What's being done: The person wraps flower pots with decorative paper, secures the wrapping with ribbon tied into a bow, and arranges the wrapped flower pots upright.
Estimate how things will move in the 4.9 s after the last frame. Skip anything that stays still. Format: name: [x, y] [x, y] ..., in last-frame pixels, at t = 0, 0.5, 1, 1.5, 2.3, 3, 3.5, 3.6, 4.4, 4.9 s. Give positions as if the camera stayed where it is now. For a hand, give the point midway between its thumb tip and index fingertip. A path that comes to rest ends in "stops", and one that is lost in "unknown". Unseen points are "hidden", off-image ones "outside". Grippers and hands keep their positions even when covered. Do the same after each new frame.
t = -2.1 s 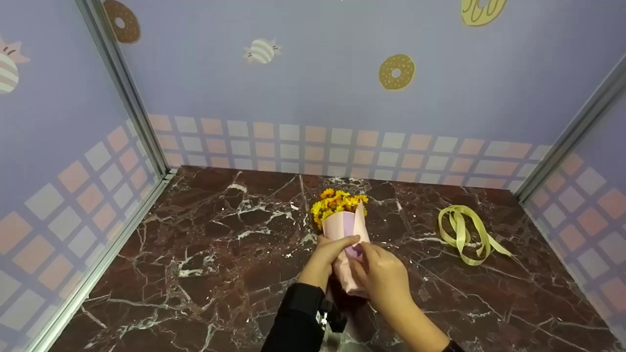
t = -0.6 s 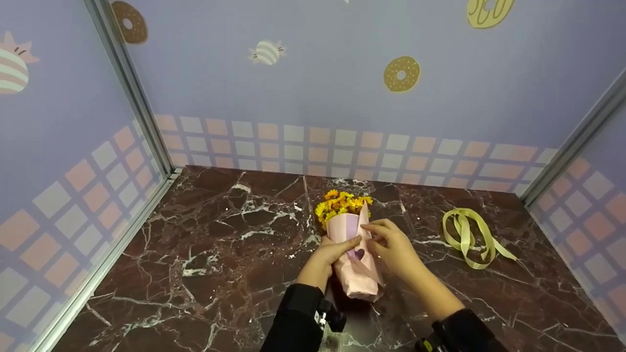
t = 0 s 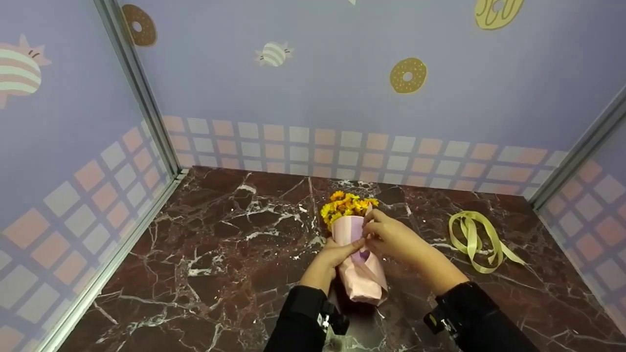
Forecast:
right hand: [362, 237] [368, 235] [371, 230] [376, 228] [372, 246] [396, 247] [419, 254] [423, 253] [364, 246] [370, 253]

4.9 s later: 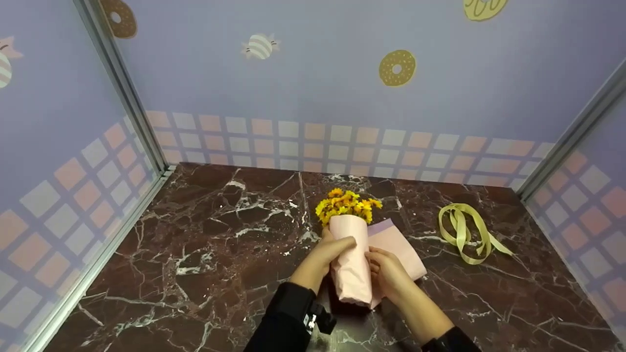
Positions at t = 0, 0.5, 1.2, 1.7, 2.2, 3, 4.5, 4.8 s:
right hand: [360, 247] [422, 247] [378, 272] [379, 266] [374, 268] [370, 267] [415, 255] [416, 239]

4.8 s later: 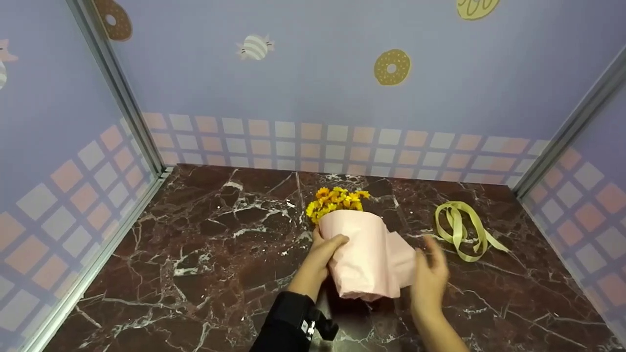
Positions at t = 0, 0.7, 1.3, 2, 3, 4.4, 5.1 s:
yellow flowers wrapped in pink paper: [355, 243] [348, 244] [354, 246] [355, 246] [349, 245] [345, 248] [343, 247]
left hand: [328, 228] [337, 228] [341, 231] [339, 231] [338, 227] [329, 233] [328, 233]
right hand: [413, 237] [360, 244] [369, 256] [402, 269] [378, 255] [361, 259] [368, 239]

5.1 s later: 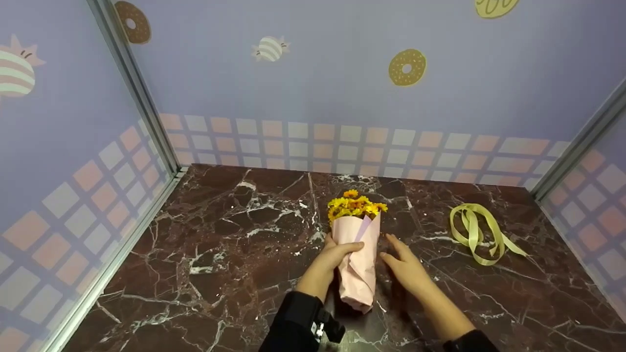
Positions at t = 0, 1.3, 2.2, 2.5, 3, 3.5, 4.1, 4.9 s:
yellow satin ribbon: [479, 232] [482, 230] [470, 230] [471, 228] [467, 239] stops
right hand: [382, 240] [484, 251] [456, 188] [419, 201] [390, 227] [366, 250] [354, 252] [359, 255]

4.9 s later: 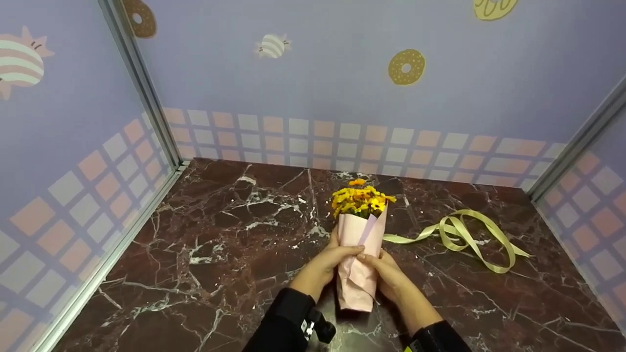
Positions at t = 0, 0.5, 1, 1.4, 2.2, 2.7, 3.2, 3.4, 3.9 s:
yellow flowers wrapped in pink paper: [359, 243] [358, 245] [363, 245] [365, 246] [368, 245] stops
yellow satin ribbon: [463, 235] [463, 235] [463, 235] [463, 235] [461, 234] [451, 233] [437, 235] [436, 244] [442, 244]
left hand: [347, 230] [346, 233] [333, 234] [339, 245] [348, 243] [330, 233] [286, 224] [287, 224] [345, 227]
right hand: [354, 249] [353, 250] [361, 251] [365, 252] stops

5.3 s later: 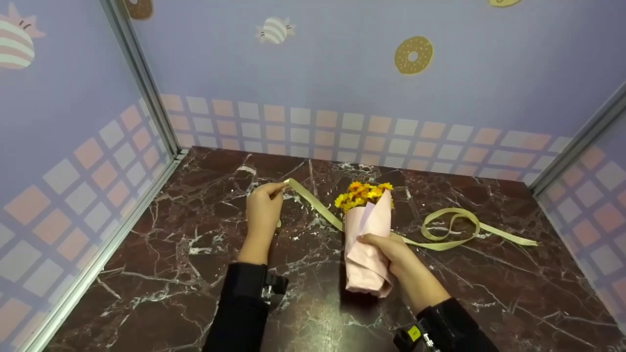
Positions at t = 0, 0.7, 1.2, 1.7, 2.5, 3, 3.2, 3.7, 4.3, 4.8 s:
left hand: [282, 182] [311, 178] [362, 197] [336, 196] [357, 221] [356, 222] [356, 222] [357, 222] [358, 222] [360, 229]
right hand: [360, 237] [352, 226] [347, 211] [355, 212] [376, 207] [407, 208] [424, 205] [401, 208] [387, 234] [384, 225]

